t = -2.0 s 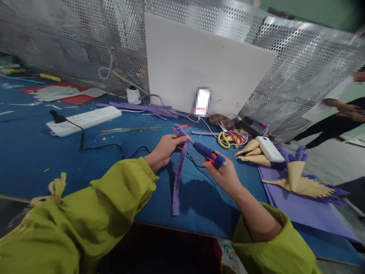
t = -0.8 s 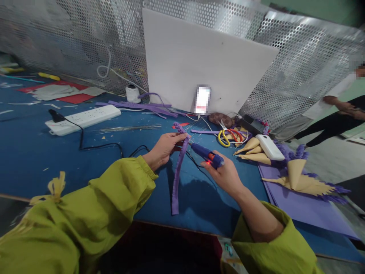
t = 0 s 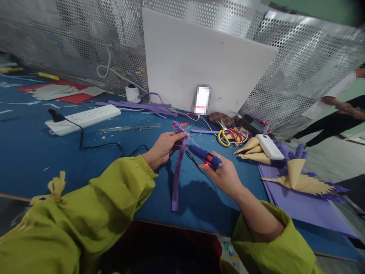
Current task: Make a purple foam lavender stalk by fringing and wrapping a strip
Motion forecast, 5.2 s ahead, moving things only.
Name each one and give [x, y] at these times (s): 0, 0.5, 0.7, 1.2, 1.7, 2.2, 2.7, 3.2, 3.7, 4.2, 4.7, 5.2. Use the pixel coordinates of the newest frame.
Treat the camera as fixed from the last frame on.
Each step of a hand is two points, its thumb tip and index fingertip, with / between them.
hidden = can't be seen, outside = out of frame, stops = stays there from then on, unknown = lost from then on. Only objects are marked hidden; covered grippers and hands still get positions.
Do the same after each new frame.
blue hot glue gun: [205, 156] [208, 154] [208, 154] [205, 156] [204, 156] [207, 155] [204, 157] [202, 159] [235, 137] [214, 151] hidden hidden
purple foam lavender stalk with strip on wire: [185, 142] [186, 142] [185, 143] [185, 142] [185, 142] [185, 142] [185, 142] [184, 142] [180, 141] [186, 140] [203, 152] [203, 158]
left hand: [189, 133]/[188, 137] [190, 134]/[189, 137] [191, 134]/[189, 138] [190, 134]/[189, 137] [189, 133]/[188, 137] [189, 134]/[189, 137] [189, 133]/[188, 137] [188, 133]/[187, 136] [185, 131]/[183, 135] [189, 133]/[190, 137] [211, 149]/[210, 154] [207, 158]/[205, 160]
right hand: [200, 163]/[209, 166] [202, 159]/[209, 163] [202, 160]/[209, 163] [200, 162]/[209, 165] [200, 162]/[209, 166] [201, 161]/[209, 164] [199, 164]/[209, 167] [197, 166]/[207, 168] [235, 139]/[222, 147] [215, 148]/[215, 152] [205, 143]/[196, 142] [203, 150]/[200, 147]

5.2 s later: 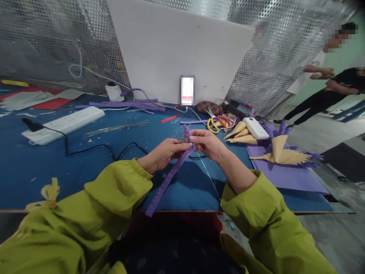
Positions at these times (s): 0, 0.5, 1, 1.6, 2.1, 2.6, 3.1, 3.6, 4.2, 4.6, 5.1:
right hand: [189, 138]/[186, 137] [185, 142]/[192, 140] [180, 145]/[190, 142] [186, 142]/[186, 140] [191, 140]/[188, 139] [187, 145]/[191, 143] [184, 142]/[194, 141] [181, 144]/[192, 143] [184, 141]/[189, 141] [190, 141]/[191, 139] [187, 145]/[190, 143]

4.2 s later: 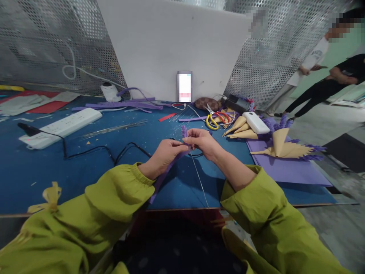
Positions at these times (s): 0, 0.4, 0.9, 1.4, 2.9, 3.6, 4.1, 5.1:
purple foam lavender stalk with strip on wire: [186, 145] [190, 144] [190, 146] [189, 146] [176, 135] [180, 132] [183, 137] [174, 137]
left hand: [191, 148]/[190, 151] [191, 146]/[192, 147] [190, 150]/[190, 152] [189, 149]/[191, 148] [183, 129]/[182, 134] [183, 121]/[184, 125] [170, 122]/[170, 124] [176, 129]/[181, 135]
right hand: [182, 139]/[188, 139] [187, 139]/[189, 136] [185, 143]/[188, 141] [181, 141]/[190, 139] [185, 145]/[187, 147] [191, 141]/[190, 146] [192, 144]/[191, 149] [192, 145]/[190, 150]

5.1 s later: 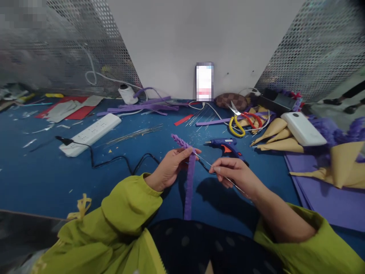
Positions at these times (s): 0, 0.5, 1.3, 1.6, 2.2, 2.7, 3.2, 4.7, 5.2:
blue hot glue gun: [225, 145] [225, 145] [228, 143] [226, 144] [252, 130] [273, 151] [246, 173] [222, 172] [223, 173]
purple foam lavender stalk with strip on wire: [192, 155] [193, 156] [192, 155] [193, 155] [192, 153] [188, 150] [185, 148] [190, 154] [191, 155]
left hand: [195, 147]/[200, 151] [195, 148]/[198, 151] [195, 148]/[196, 151] [196, 149]/[197, 153] [195, 147]/[196, 150] [189, 142]/[191, 144] [186, 140]/[189, 142] [193, 145]/[196, 148] [193, 145]/[196, 148]
right hand: [214, 168]/[211, 173] [214, 168]/[212, 172] [236, 143]/[239, 146] [228, 147]/[237, 153] [243, 140]/[245, 137] [250, 162]/[245, 160] [226, 188]/[223, 176] [215, 179]/[218, 178] [216, 180]/[220, 177]

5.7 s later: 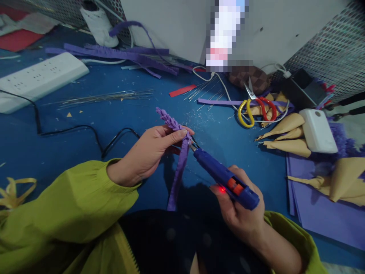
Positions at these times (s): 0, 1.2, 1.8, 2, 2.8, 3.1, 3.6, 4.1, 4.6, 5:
blue hot glue gun: [225, 177] [221, 180] [220, 181] [219, 182] [293, 168] [266, 131] [225, 121] hidden hidden hidden
purple foam lavender stalk with strip on wire: [185, 143] [185, 141] [184, 140] [184, 141] [176, 128] [185, 122] [204, 108] [218, 135] [227, 134] [223, 138]
left hand: [192, 129]/[194, 133] [190, 128]/[192, 131] [190, 127]/[191, 131] [190, 127]/[191, 130] [179, 118]/[182, 122] [193, 106]/[195, 113] [216, 94]/[210, 105] [233, 126]/[232, 131] [230, 134]/[227, 140] [227, 145]/[225, 150]
right hand: [214, 185]/[219, 182] [211, 190]/[217, 186] [212, 189]/[217, 188] [211, 190]/[216, 188] [286, 184]/[266, 169] [259, 134]/[253, 134] [222, 122]/[222, 128] [220, 117]/[205, 110] [229, 121]/[218, 115] [225, 131]/[219, 128]

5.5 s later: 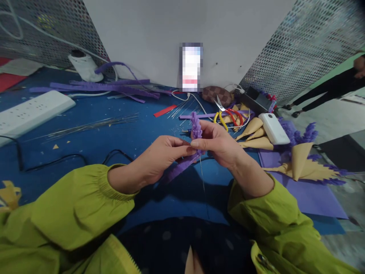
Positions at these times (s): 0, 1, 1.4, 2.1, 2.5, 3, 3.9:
purple foam lavender stalk with strip on wire: [197, 149] [193, 146] [192, 142] [197, 145] [195, 143] [193, 135] [198, 138]
right hand: [189, 144]/[196, 140] [190, 133]/[188, 133] [192, 136]/[187, 131] [195, 142]/[195, 137] [189, 138]/[196, 137] [183, 138]/[197, 136] [198, 133]/[194, 128]

